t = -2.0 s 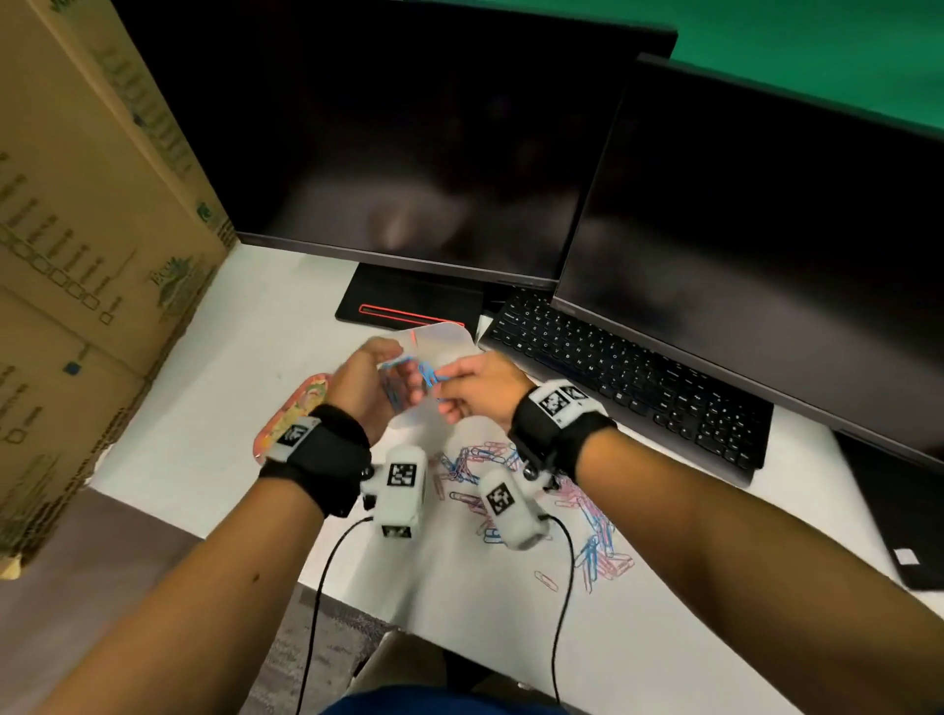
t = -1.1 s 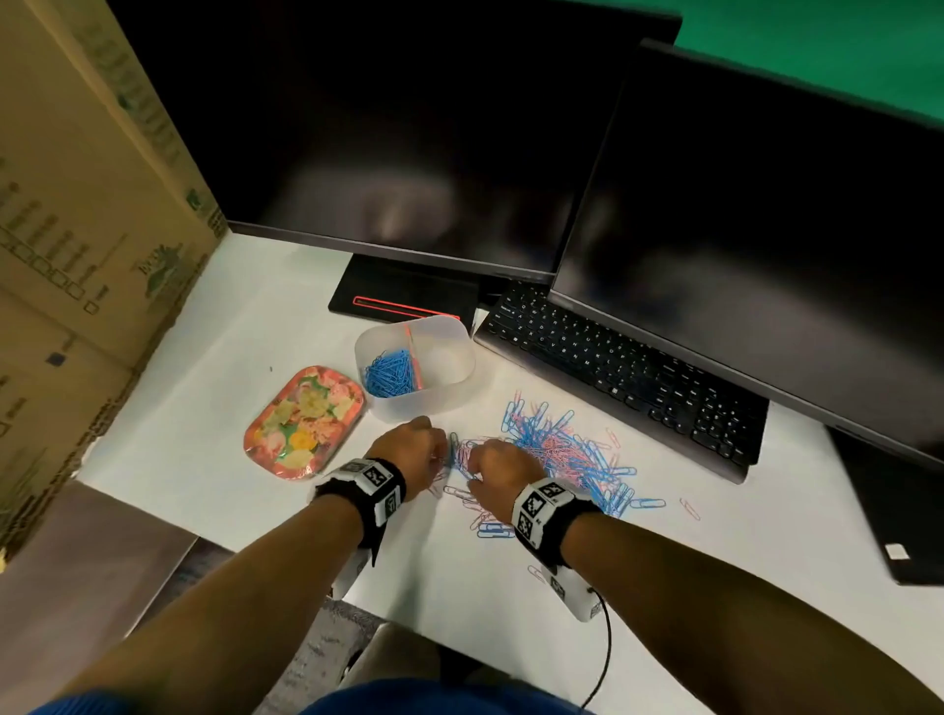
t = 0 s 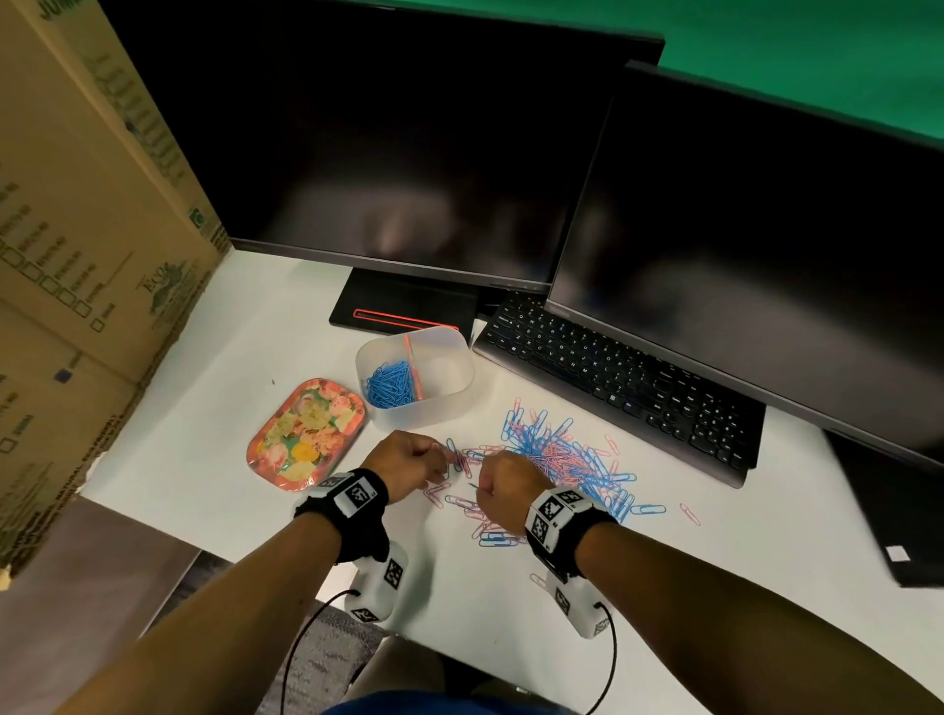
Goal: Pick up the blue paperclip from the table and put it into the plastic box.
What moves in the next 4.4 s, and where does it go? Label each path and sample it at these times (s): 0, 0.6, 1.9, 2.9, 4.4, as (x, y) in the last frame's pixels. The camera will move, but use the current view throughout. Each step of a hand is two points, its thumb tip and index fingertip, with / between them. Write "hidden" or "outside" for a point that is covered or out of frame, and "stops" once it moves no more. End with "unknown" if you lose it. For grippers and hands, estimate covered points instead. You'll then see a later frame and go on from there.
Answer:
left hand: (444, 456)/(454, 465) (437, 456)/(454, 436) (461, 503)/(465, 497) (457, 478)/(458, 469) (489, 528)/(485, 525)
right hand: (486, 487)/(486, 489) (503, 455)/(492, 462) (519, 479)/(511, 480) (515, 497)/(510, 504) (554, 521)/(553, 517)

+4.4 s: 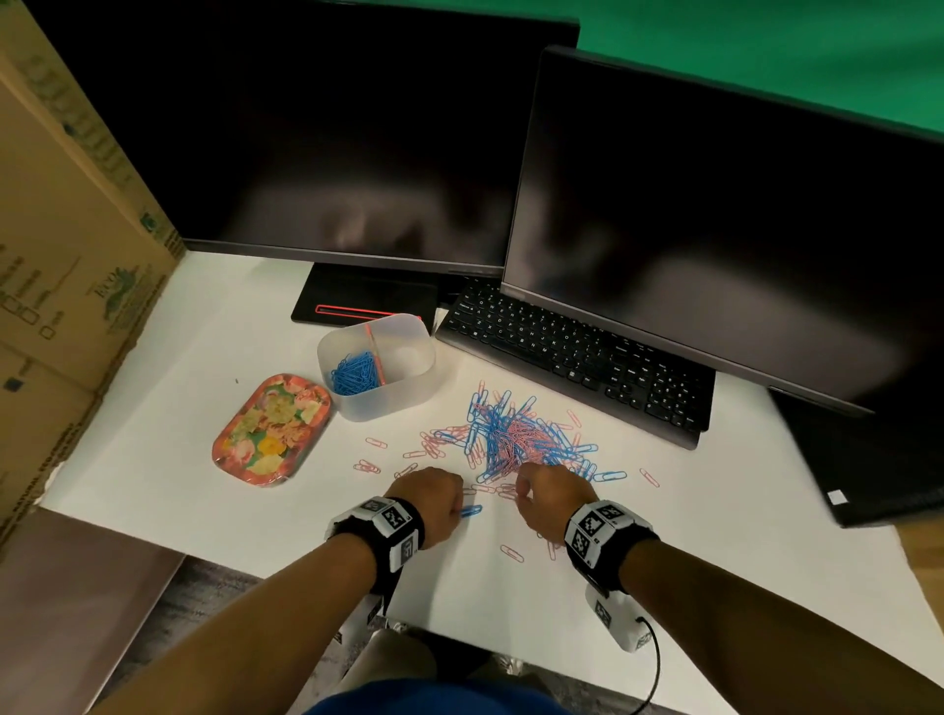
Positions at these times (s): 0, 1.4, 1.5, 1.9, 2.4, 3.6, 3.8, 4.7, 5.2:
pile of blue and pink paperclips: (512, 442) (512, 442) (512, 442) (540, 450) (520, 464) (499, 463) stops
left hand: (458, 505)/(455, 503) (407, 382)/(422, 379) (439, 417)/(454, 413) (484, 492)/(523, 455) (467, 469)/(486, 449) (454, 410)/(457, 397) (438, 423)/(444, 408) (446, 431)/(451, 416) (464, 422)/(450, 438)
right hand: (520, 492)/(520, 489) (543, 397)/(524, 398) (574, 426)/(556, 423) (554, 514)/(541, 470) (520, 468)/(494, 432) (520, 417)/(504, 414) (510, 418)/(490, 409) (491, 416)/(485, 419) (471, 406)/(489, 413)

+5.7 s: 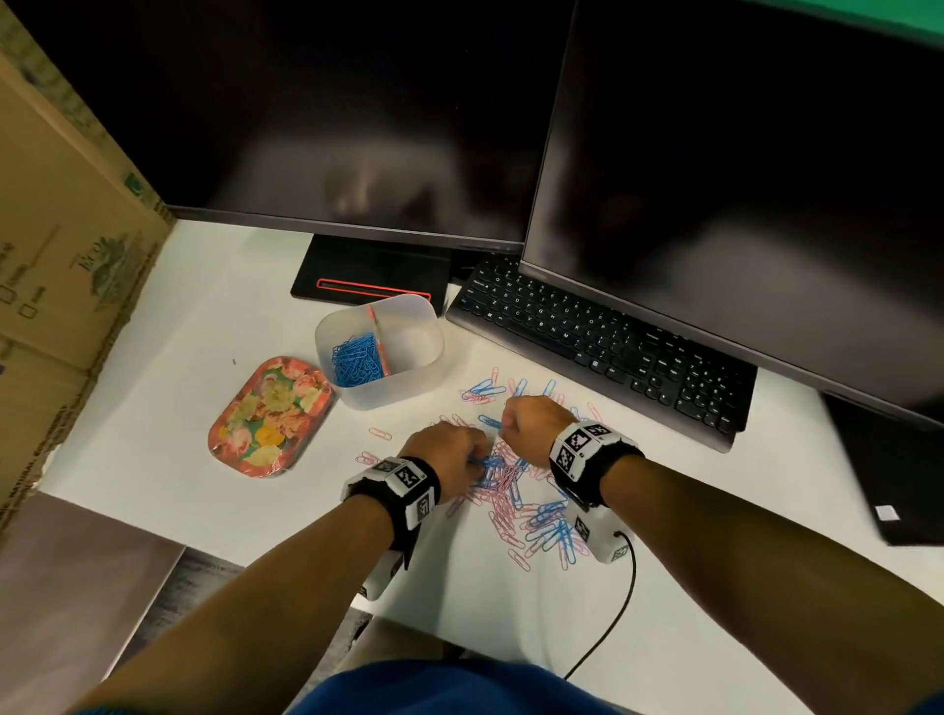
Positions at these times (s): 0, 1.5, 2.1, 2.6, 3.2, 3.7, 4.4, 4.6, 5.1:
left hand: (482, 462)/(483, 455) (331, 309)/(339, 308) (447, 443)/(463, 442) (441, 425)/(443, 427) (469, 401)/(489, 380) (480, 393)/(479, 378) (471, 383)/(488, 372) (473, 369)/(484, 369) (483, 359)/(483, 360)
right hand: (509, 428)/(509, 431) (398, 325)/(382, 319) (475, 447)/(463, 438) (498, 442)/(474, 433) (541, 395)/(528, 380) (526, 393)/(512, 384) (518, 386)/(527, 385) (531, 381)/(527, 369) (494, 412)/(497, 419)

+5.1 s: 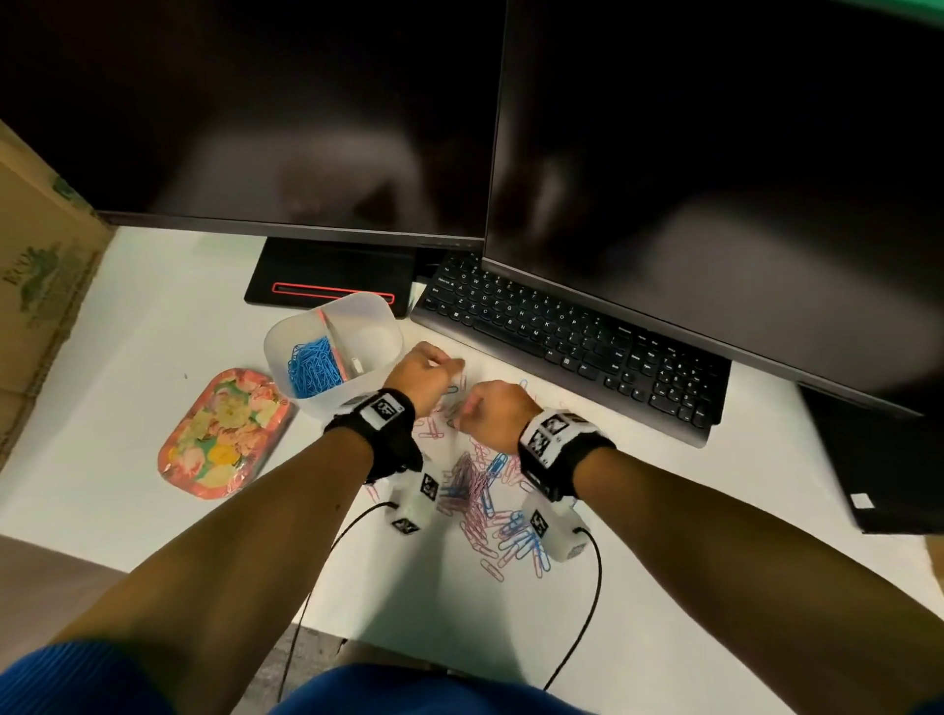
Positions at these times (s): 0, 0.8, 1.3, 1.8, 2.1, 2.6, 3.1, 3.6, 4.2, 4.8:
small bunch of blue paperclips: (441, 388) (433, 385) (399, 396) (416, 443) hidden hidden hidden (283, 361) hidden hidden
small bunch of blue paperclips: hidden hidden (503, 383) (524, 435) (530, 440) hidden hidden hidden hidden hidden
left hand: (449, 363)/(449, 363) (440, 389)/(441, 387) (402, 388)/(416, 380) (451, 449)/(437, 460) (443, 495)/(445, 492) (437, 478)/(437, 478) (404, 439)/(425, 424) (269, 308)/(296, 325) (343, 341)/(357, 337) (472, 478)/(470, 460)
right hand: (461, 418)/(464, 425) (479, 430)/(456, 417) (479, 388)/(472, 396) (496, 412)/(503, 414) (507, 447)/(517, 457) (520, 460)/(513, 462) (491, 433)/(491, 442) (329, 353)/(331, 365) (393, 363)/(382, 366) (505, 462)/(484, 456)

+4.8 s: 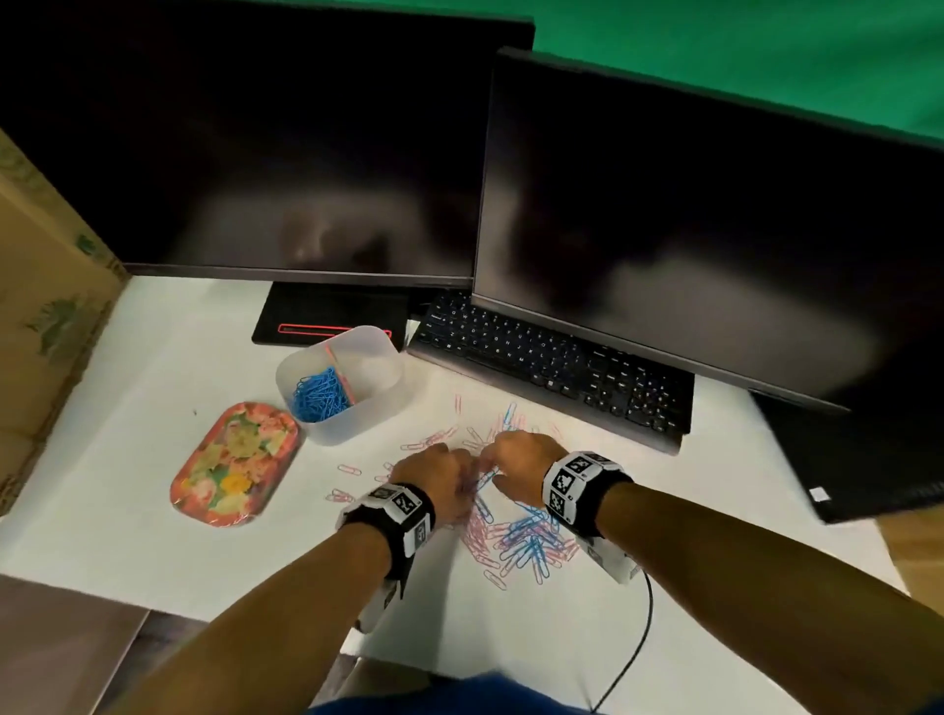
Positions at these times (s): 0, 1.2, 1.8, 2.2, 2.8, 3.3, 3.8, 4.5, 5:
bunch of blue paperclips: hidden hidden hidden hidden hidden (586, 489) (599, 536) (588, 520) (579, 509)
left hand: (472, 492)/(468, 476) (408, 471)/(417, 465) (425, 476)/(426, 473) (442, 473)/(453, 467) (430, 448)/(432, 466) (484, 469)/(487, 494) (512, 525)/(510, 524) (505, 511)/(504, 512) (501, 488)/(502, 487)
right hand: (501, 476)/(481, 472) (502, 488)/(474, 478) (507, 472)/(482, 457) (525, 474)/(510, 486) (495, 505)/(480, 487) (580, 484)/(562, 478) (570, 513)/(575, 517) (553, 525)/(556, 531) (552, 504)/(544, 484)

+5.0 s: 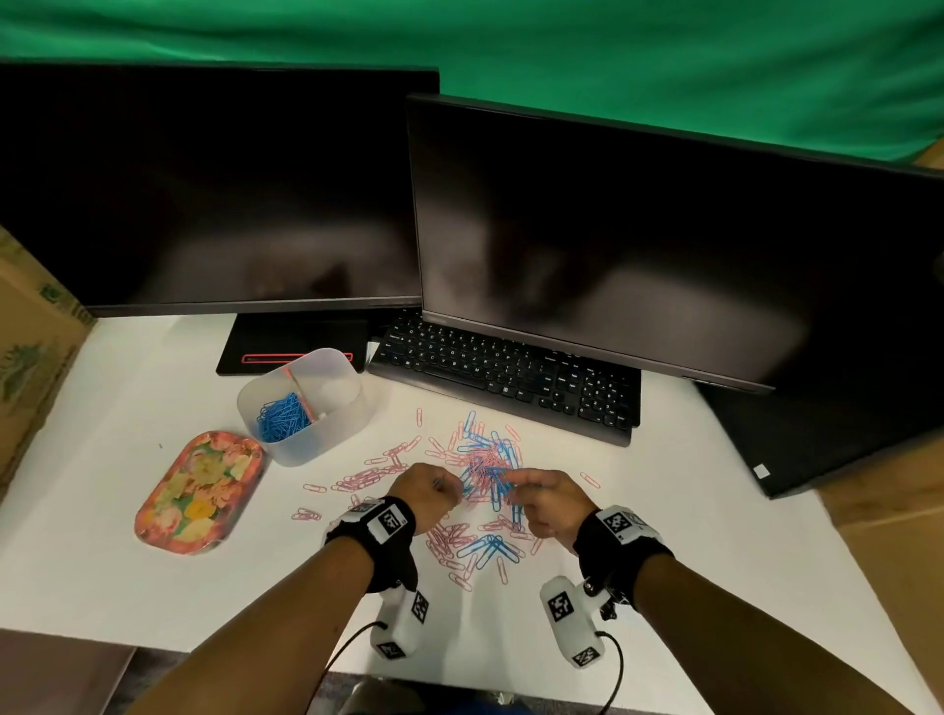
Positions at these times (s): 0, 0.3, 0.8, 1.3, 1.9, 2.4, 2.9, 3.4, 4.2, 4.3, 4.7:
bunch of blue paperclips: (534, 502) (529, 497) hidden hidden hidden (523, 519) (513, 498) (511, 497) (508, 495) (516, 488) (529, 457)
bunch of blue paperclips: hidden hidden (435, 477) hidden hidden (437, 500) (419, 487) (434, 503) (457, 527) (474, 540) (464, 519)
left hand: (462, 491)/(463, 491) (449, 474)/(457, 483) (436, 468)/(448, 470) (468, 517)/(475, 508) (447, 502)/(458, 491) (447, 484)/(450, 486) (426, 438)/(417, 476) (429, 457)/(430, 478) (459, 532)/(468, 531) (470, 544)/(480, 534) (470, 524)/(471, 526)
right hand: (510, 501)/(502, 483) (504, 483)/(508, 483) (520, 461)/(516, 465) (514, 506)/(502, 516) (495, 524)/(498, 526) (507, 499)/(501, 509) (482, 494)/(508, 513) (482, 541)/(475, 525) (492, 499)/(489, 504) (496, 492)/(493, 499) (508, 465)/(506, 474)

